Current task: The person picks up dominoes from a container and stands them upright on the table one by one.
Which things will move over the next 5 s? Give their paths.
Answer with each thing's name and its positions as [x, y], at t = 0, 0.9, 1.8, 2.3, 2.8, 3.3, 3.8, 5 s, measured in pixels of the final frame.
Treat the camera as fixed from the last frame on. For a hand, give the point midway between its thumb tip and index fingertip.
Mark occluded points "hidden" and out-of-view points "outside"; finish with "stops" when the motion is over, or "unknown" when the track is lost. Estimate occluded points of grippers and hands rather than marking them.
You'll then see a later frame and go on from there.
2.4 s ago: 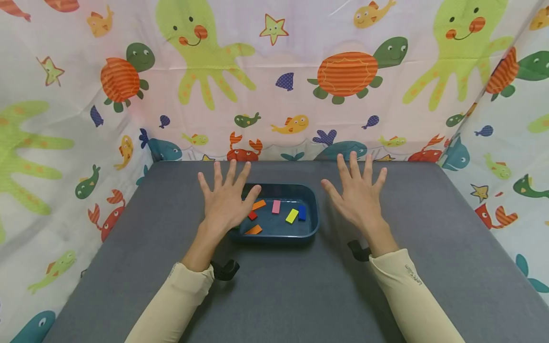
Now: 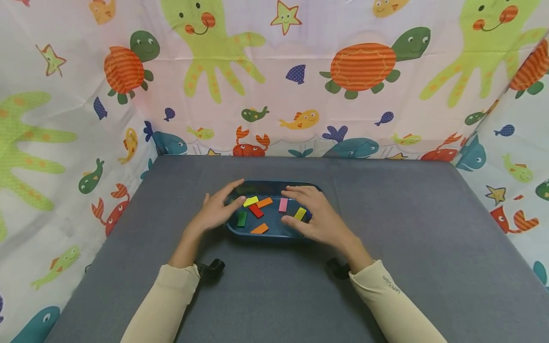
orange domino: [260, 230] [260, 230] hidden hidden hidden hidden [270, 233] [315, 207]
right hand: [284, 207] [255, 230] [255, 239] [256, 244] [260, 238] [267, 231] [270, 225] [313, 203]

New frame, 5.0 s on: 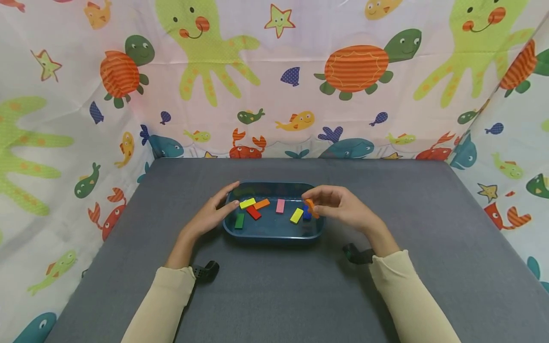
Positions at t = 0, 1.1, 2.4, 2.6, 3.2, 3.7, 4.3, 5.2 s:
orange domino: [311, 208] [349, 208] hidden hidden [348, 210] stops
pink domino: [280, 206] [280, 206] [280, 206] [280, 206] [280, 206] [274, 215] [273, 220] [268, 231]
right hand: [309, 204] [349, 207] [325, 195] [309, 197] [275, 206] [275, 211] [272, 217] [263, 235]

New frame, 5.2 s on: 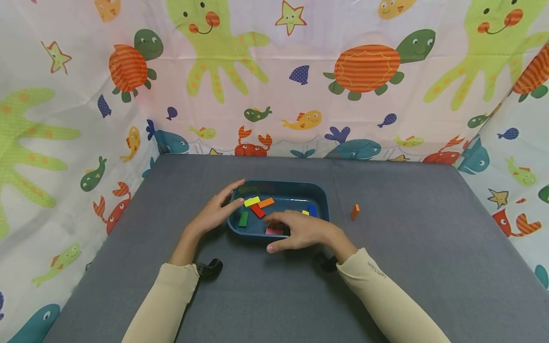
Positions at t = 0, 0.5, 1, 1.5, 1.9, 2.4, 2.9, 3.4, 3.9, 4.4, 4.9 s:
pink domino: [274, 231] [274, 232] [275, 233] [275, 234] [278, 232] [283, 226] [316, 202] [348, 189] [364, 191] [365, 207] [364, 210]
right hand: [268, 234] [268, 239] [272, 233] [277, 231] [279, 230] [283, 224] [315, 203] [346, 189] [363, 191] [363, 207] [363, 211]

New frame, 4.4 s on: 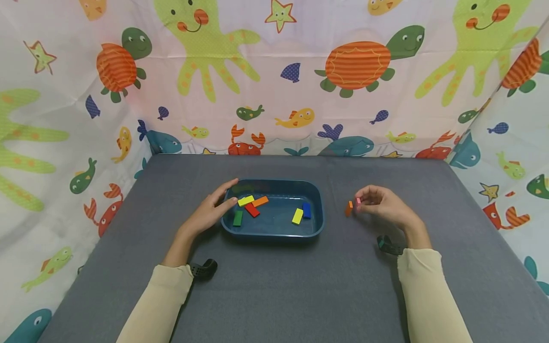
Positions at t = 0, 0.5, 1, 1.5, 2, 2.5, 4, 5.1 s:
right hand: [356, 204] [356, 208] [355, 205] [327, 184] [279, 200] [274, 209] [273, 219] [280, 242]

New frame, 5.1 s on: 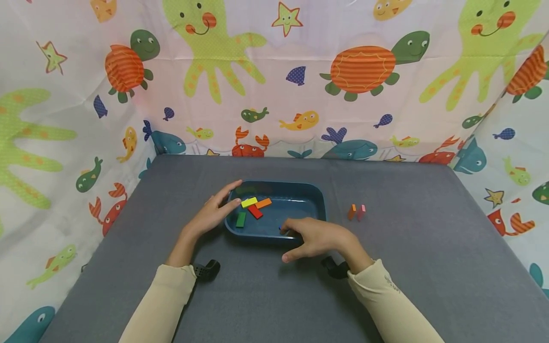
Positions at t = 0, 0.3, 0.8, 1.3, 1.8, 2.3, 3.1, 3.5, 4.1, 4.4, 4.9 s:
yellow domino: hidden hidden [291, 236] [291, 233] [298, 225] [332, 205] [377, 202] [371, 213] stops
right hand: [284, 244] [284, 241] [289, 233] [290, 230] [297, 224] [332, 207] [373, 201] [370, 211] [369, 212] [369, 209] [345, 199]

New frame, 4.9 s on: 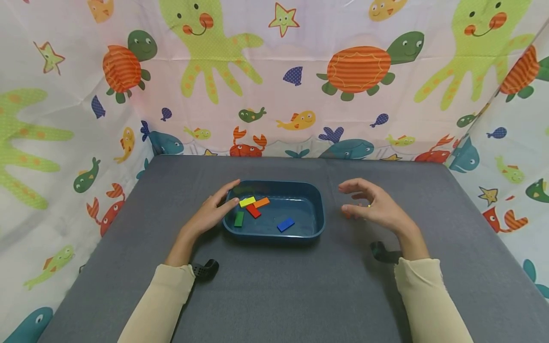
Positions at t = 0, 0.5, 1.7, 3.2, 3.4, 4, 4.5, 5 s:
blue domino: [286, 224] [286, 224] hidden [285, 234] [286, 233] [321, 203] [358, 188] [379, 199]
right hand: [342, 198] [292, 219] [277, 244] [286, 228] [286, 228] [320, 202] [357, 190] [378, 197]

